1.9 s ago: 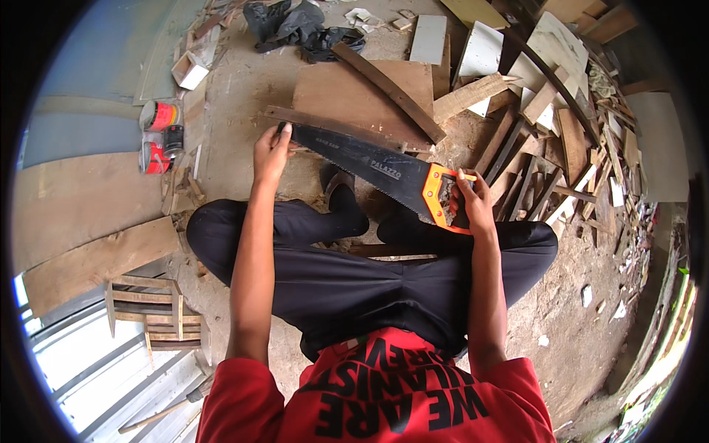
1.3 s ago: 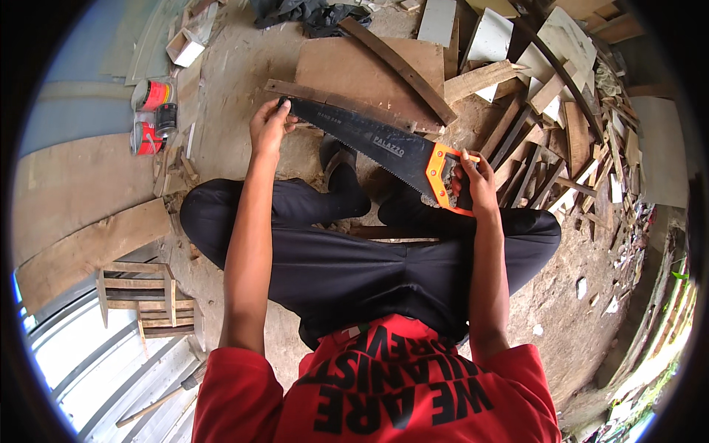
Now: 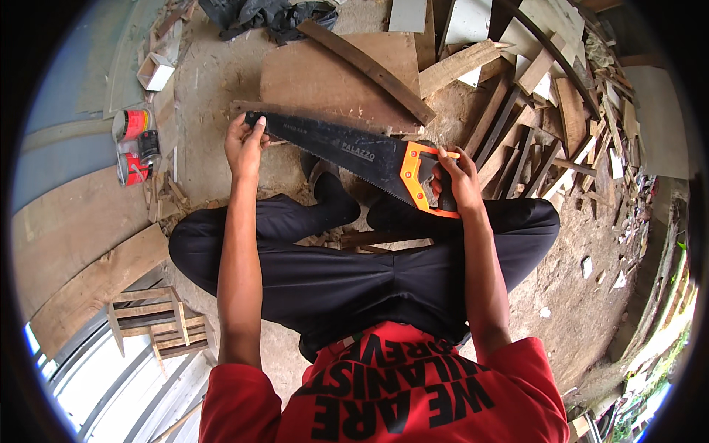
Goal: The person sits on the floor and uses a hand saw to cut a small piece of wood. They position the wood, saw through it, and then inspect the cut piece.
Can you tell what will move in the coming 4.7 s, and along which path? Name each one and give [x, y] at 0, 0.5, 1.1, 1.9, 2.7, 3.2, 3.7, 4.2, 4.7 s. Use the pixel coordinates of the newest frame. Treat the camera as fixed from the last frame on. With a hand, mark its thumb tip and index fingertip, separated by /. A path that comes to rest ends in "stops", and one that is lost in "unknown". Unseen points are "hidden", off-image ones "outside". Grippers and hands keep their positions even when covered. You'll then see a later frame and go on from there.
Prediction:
left hand: [262, 120]/[249, 115] [267, 118]/[253, 113] [270, 118]/[254, 113] [280, 118]/[258, 107] [282, 113]/[281, 105] [290, 117]/[286, 107] stops

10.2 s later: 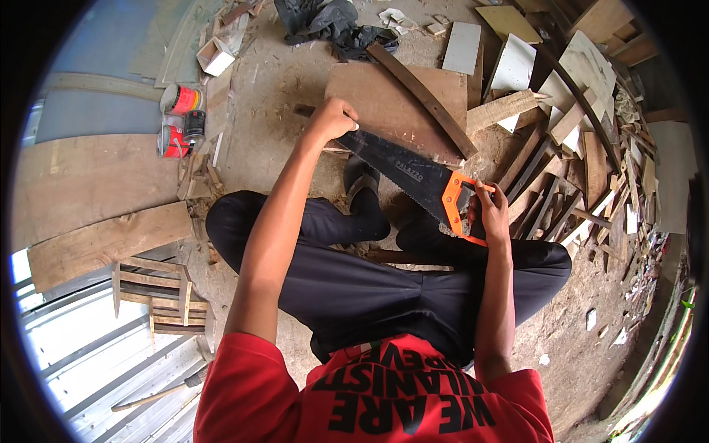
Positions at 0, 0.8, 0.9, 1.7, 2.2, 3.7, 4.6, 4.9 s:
hand saw with orange handle: [414, 176] [414, 181] [414, 181] [414, 176] [414, 176] [414, 178] [413, 176] [464, 165]

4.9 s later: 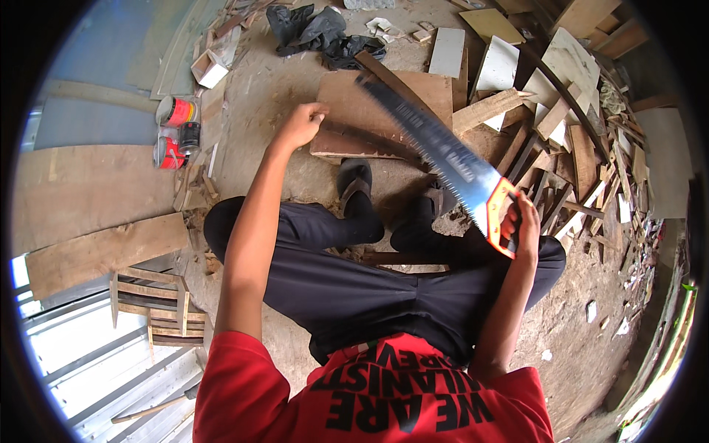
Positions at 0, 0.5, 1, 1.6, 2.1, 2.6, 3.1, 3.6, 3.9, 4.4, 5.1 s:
hand saw with orange handle: [454, 164] [515, 143] [452, 133] [377, 170] [357, 193] [340, 187] [334, 188] [340, 189] [343, 188] [342, 187] [333, 191]
short flat brown wood strip: [363, 136] [355, 134] [301, 101] [244, 92] [280, 114] [284, 116] [287, 119] [276, 117] [276, 117] [276, 117] [281, 119]
left hand: [324, 116]/[327, 108] [344, 143]/[333, 128] [291, 103]/[323, 98] [253, 110]/[286, 83] [254, 110]/[272, 92] [260, 114]/[281, 97] [270, 116]/[285, 100] [272, 113]/[284, 103] [275, 114]/[287, 105] [275, 115]/[286, 105] [267, 117]/[277, 105]
right hand: [525, 193]/[515, 200] [543, 195]/[532, 190] [510, 202]/[498, 203] [488, 224]/[475, 225] [472, 221]/[461, 225] [457, 219]/[449, 224] stops

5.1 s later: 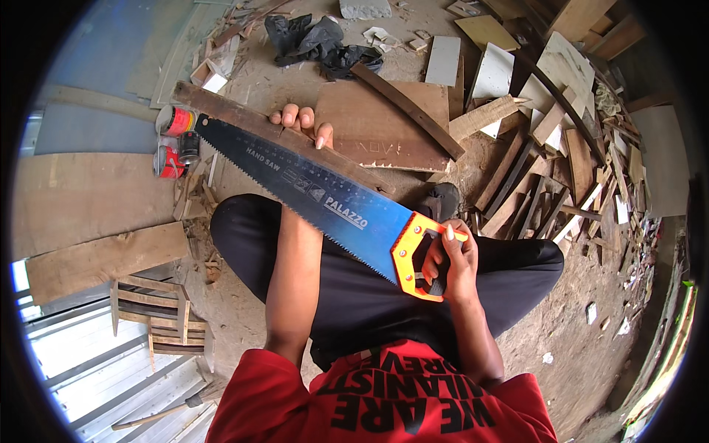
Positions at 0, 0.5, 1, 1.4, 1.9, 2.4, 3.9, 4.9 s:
hand saw with orange handle: [330, 202] [329, 201] [334, 201] [337, 199] [340, 199] [342, 200] [453, 104] [460, 181]
short flat brown wood strip: [279, 134] [280, 133] [281, 135] [280, 134] [276, 132] [274, 131] [396, 126] [432, 133]
long dark wooden batten: [412, 107] [412, 107] [412, 107] [412, 107] [412, 107] [412, 107] [409, 105] [509, 143]
left hand: [265, 131]/[275, 119] [267, 130]/[277, 118] [268, 127]/[279, 119] [269, 127]/[280, 119] [272, 128]/[283, 119] [274, 127]/[283, 120] [380, 158]/[376, 139] [428, 143]/[424, 132]
right hand: [450, 228]/[442, 234] [447, 227]/[441, 233] [450, 228]/[442, 232] [453, 226]/[442, 229] [455, 226]/[445, 229] [456, 226]/[446, 231] [439, 150]/[458, 143] [455, 237]/[461, 251]

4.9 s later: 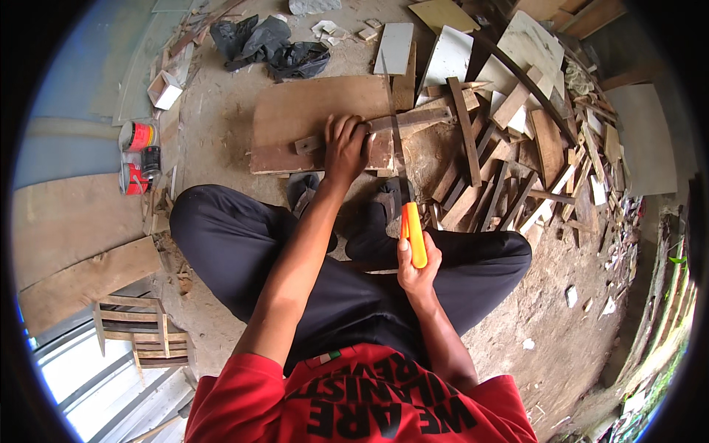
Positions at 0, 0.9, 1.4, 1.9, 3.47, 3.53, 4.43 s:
hand saw with orange handle: [403, 177] [428, 174] [391, 189] [389, 190] [394, 195] [395, 196] [395, 190]
left hand: [372, 137]/[367, 126] [279, 122]/[273, 117] [368, 137]/[364, 123] [360, 144]/[364, 128] [369, 151]/[370, 131] [369, 150]/[370, 130] [371, 139]/[360, 123]
right hand: [400, 237]/[410, 251] [424, 242]/[422, 249] [394, 250]/[406, 266] [390, 257]/[402, 269] [401, 268]/[410, 278] [401, 269]/[410, 280] [404, 261]/[407, 270]

